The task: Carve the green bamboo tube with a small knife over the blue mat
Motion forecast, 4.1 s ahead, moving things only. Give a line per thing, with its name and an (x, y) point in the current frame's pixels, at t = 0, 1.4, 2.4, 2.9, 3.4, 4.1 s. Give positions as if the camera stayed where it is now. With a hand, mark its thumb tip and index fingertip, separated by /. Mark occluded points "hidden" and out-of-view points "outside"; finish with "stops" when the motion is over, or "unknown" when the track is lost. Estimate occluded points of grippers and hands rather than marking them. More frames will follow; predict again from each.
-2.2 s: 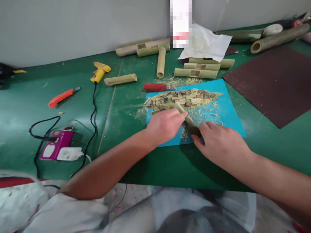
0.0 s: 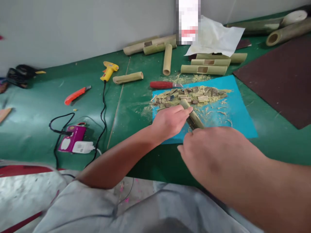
small thin carving knife: hidden hidden hidden hidden (185, 115) (182, 107)

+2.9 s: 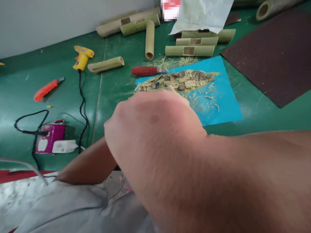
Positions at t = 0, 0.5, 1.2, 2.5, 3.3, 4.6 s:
short green bamboo tube with a cut window: (176, 99) (176, 99) (181, 106) (181, 105) stops
small thin carving knife: hidden (172, 104) (168, 95) (163, 91) (159, 90) (176, 108)

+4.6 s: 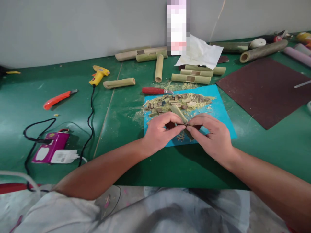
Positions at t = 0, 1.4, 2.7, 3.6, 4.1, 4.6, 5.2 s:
small thin carving knife: (181, 124) (180, 129) (171, 115) (173, 120) hidden hidden hidden
left hand: (185, 126)/(182, 128) (184, 130)/(184, 133) (177, 114)/(178, 113) (178, 118)/(181, 117) (184, 127)/(184, 126) stops
right hand: (190, 127)/(188, 129) (188, 130)/(188, 133) (187, 137)/(199, 139) (187, 138)/(196, 140) stops

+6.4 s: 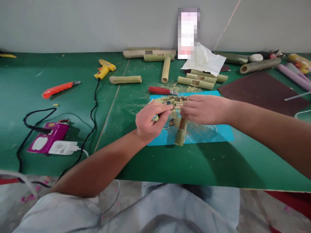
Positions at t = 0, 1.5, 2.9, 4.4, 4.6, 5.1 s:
left hand: (168, 111)/(172, 109) (180, 117)/(179, 117) (179, 116)/(177, 119) (181, 120)/(180, 123) (175, 113)/(176, 113) (182, 119)/(182, 119)
right hand: (186, 114)/(183, 116) (189, 132)/(193, 134) (190, 133)/(193, 136) (191, 134)/(195, 137) (191, 133)/(195, 136) (193, 132)/(197, 136)

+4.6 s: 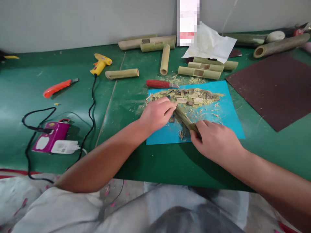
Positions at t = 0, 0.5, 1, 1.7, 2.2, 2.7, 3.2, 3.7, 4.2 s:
left hand: (176, 108)/(177, 108) (183, 115)/(184, 114) (183, 115)/(182, 116) (184, 115)/(182, 117) unknown

